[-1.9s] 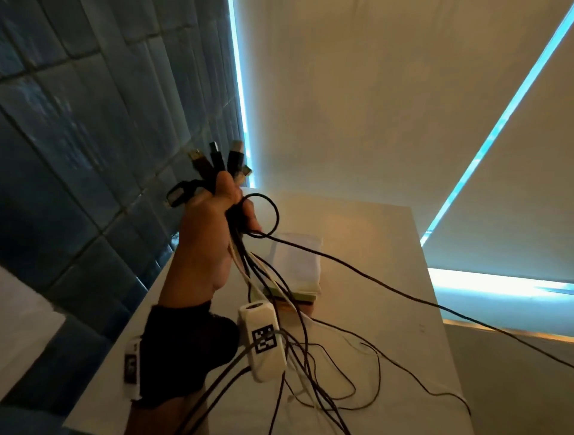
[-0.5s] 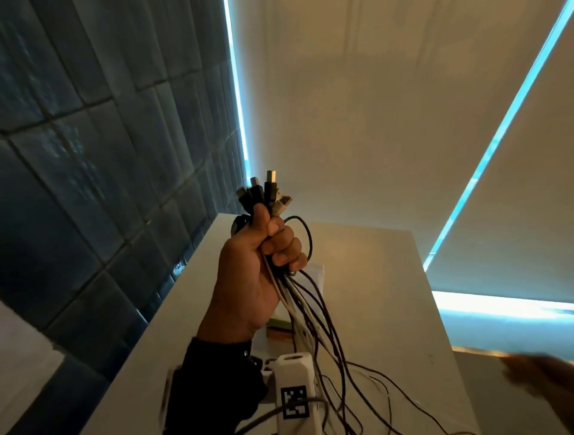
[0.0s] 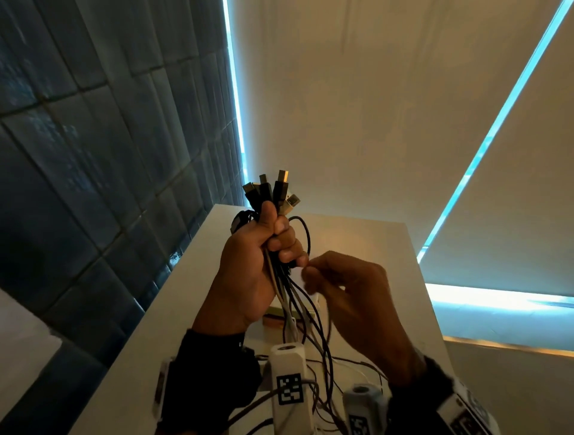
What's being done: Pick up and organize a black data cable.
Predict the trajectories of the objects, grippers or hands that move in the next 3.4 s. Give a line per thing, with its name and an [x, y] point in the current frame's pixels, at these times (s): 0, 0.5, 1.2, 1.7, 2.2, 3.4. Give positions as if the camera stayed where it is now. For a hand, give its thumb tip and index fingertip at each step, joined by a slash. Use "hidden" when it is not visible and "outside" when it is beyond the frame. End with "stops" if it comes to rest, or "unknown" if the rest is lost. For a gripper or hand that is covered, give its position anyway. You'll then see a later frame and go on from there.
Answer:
bundle of black and white cables: [274, 233] hidden hidden [267, 253] [234, 251] [233, 262]
thin black data cable: [366, 365] [366, 365] [366, 365] [366, 365] [287, 364] [309, 367]

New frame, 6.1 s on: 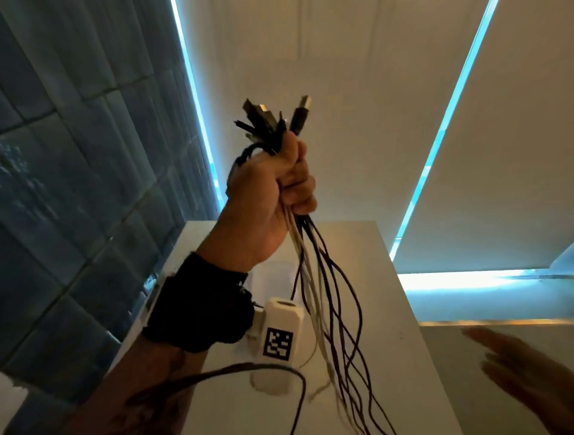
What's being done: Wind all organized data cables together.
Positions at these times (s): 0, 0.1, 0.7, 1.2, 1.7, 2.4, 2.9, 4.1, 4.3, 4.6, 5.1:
bundle of black and white cables: [285, 175] [308, 194] [254, 252] [321, 294] [329, 316] [298, 286] [271, 275] [293, 294] [309, 306] [306, 311] [281, 308]
left hand: [291, 137]/[302, 157] [314, 159]/[325, 180] [259, 219]/[262, 234] [353, 312]/[346, 304] [358, 332]/[353, 341] [328, 257]/[297, 291] [262, 227]/[272, 254] [320, 277]/[329, 292] [347, 326]/[345, 295] [340, 308]/[344, 300] [308, 282]/[291, 307]
right hand: [469, 351]/[447, 292] [418, 282]/[390, 246] [352, 323]/[367, 354] [346, 238]/[349, 255] [341, 257]/[349, 272] [353, 268]/[350, 246] [305, 331]/[313, 327] [349, 280]/[352, 284] [326, 269]/[330, 269] [317, 271]/[325, 261] [370, 262]/[362, 280]

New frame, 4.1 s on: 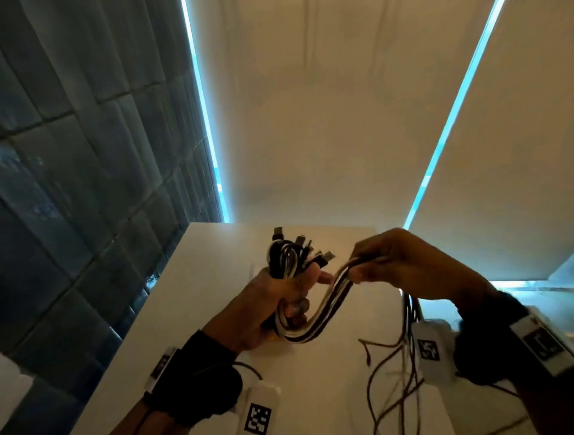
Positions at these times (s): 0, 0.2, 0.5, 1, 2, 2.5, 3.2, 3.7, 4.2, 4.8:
bundle of black and white cables: [294, 287] [309, 299] [306, 304] [282, 300] [276, 275] [278, 264] [299, 293] [281, 307] [290, 272] [266, 262]
left hand: [320, 270]/[328, 286] [344, 317]/[343, 289] [338, 300]/[342, 294] [308, 274]/[292, 299] [307, 264]/[294, 266] [296, 233]/[297, 245] [324, 283]/[340, 283] [316, 309]/[313, 306] [320, 246]/[312, 257] [279, 236]/[279, 244]
right hand: [347, 274]/[349, 279] [325, 264]/[329, 265] [317, 266]/[325, 258] [367, 259]/[359, 277] [304, 297]/[321, 291] [312, 333]/[330, 334] [329, 284]/[336, 263] [351, 227]/[364, 230] [323, 204]/[315, 223] [268, 270]/[270, 256]

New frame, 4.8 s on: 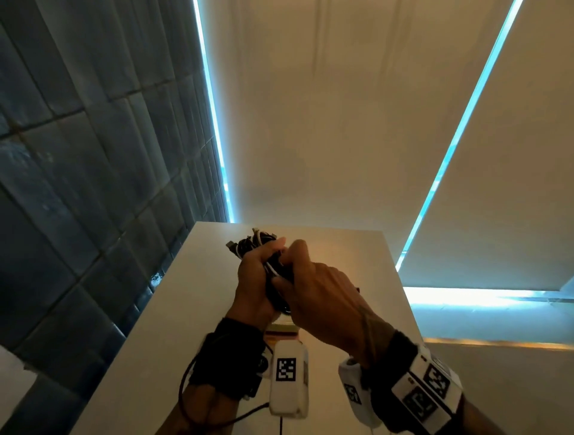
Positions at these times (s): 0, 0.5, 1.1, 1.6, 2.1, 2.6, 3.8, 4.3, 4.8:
bundle of black and white cables: [272, 267] [266, 260] [284, 287] [284, 297] [274, 294] [270, 289] [260, 242] [265, 274] [274, 282]
left hand: [285, 241]/[286, 249] [279, 232]/[278, 237] [306, 273]/[297, 278] [306, 306]/[306, 290] [295, 292]/[303, 274] [287, 259]/[284, 269] [285, 234]/[274, 218] [287, 279]/[297, 262] [295, 289]/[308, 272]
right hand: [273, 276]/[276, 262] [293, 306]/[292, 322] [304, 321]/[307, 323] [314, 294]/[301, 263] [335, 282]/[340, 299] [352, 252]/[334, 269] [284, 277]/[265, 307] [305, 299]/[314, 310] [306, 263]/[318, 252]

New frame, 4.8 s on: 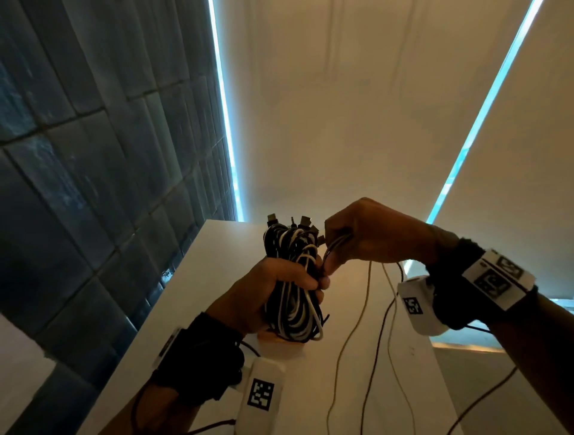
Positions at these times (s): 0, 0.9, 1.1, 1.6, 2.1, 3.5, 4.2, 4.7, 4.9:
bundle of black and white cables: [292, 280] [314, 313] [306, 306] [295, 302] [264, 270] [286, 269] [283, 288] [268, 297] [280, 291]
left hand: [314, 287]/[326, 271] [343, 316]/[339, 307] [324, 294]/[329, 288] [302, 256]/[323, 271] [274, 255]/[269, 258] [303, 261]/[314, 257] [301, 296]/[309, 282] [288, 304]/[298, 290] [302, 275]/[303, 278]
right hand: [323, 262]/[336, 252] [340, 226]/[350, 242] [304, 266]/[308, 268] [298, 275]/[297, 280] [294, 289]/[289, 302] [306, 278]/[315, 260] [322, 281]/[308, 237] [334, 256]/[343, 272] [318, 228]/[316, 242]

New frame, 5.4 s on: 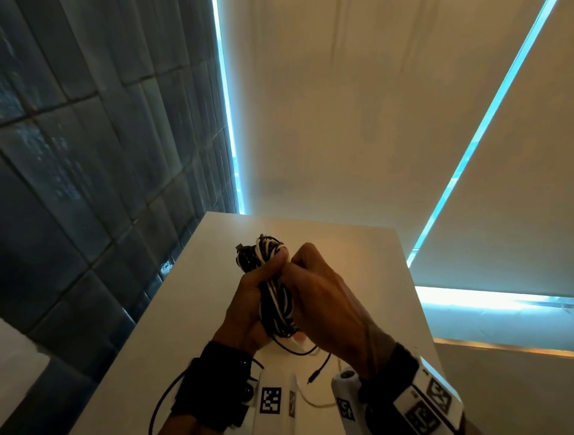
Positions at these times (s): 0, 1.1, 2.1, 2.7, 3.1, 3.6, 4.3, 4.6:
bundle of black and white cables: [272, 287] [244, 254] [265, 273] [277, 296] [263, 287] [273, 293] [260, 288] [246, 277]
left hand: [285, 252]/[303, 251] [253, 233]/[256, 234] [283, 274]/[289, 256] [296, 300]/[316, 272] [289, 283]/[288, 274] [285, 257]/[288, 263] [281, 268]/[275, 271] [265, 259]/[265, 259]
right hand: [280, 289]/[273, 281] [321, 291]/[297, 283] [314, 275]/[314, 275] [301, 256]/[312, 245] [337, 249]/[330, 257] [307, 262]/[306, 266] [291, 308]/[280, 288] [309, 326]/[296, 318]

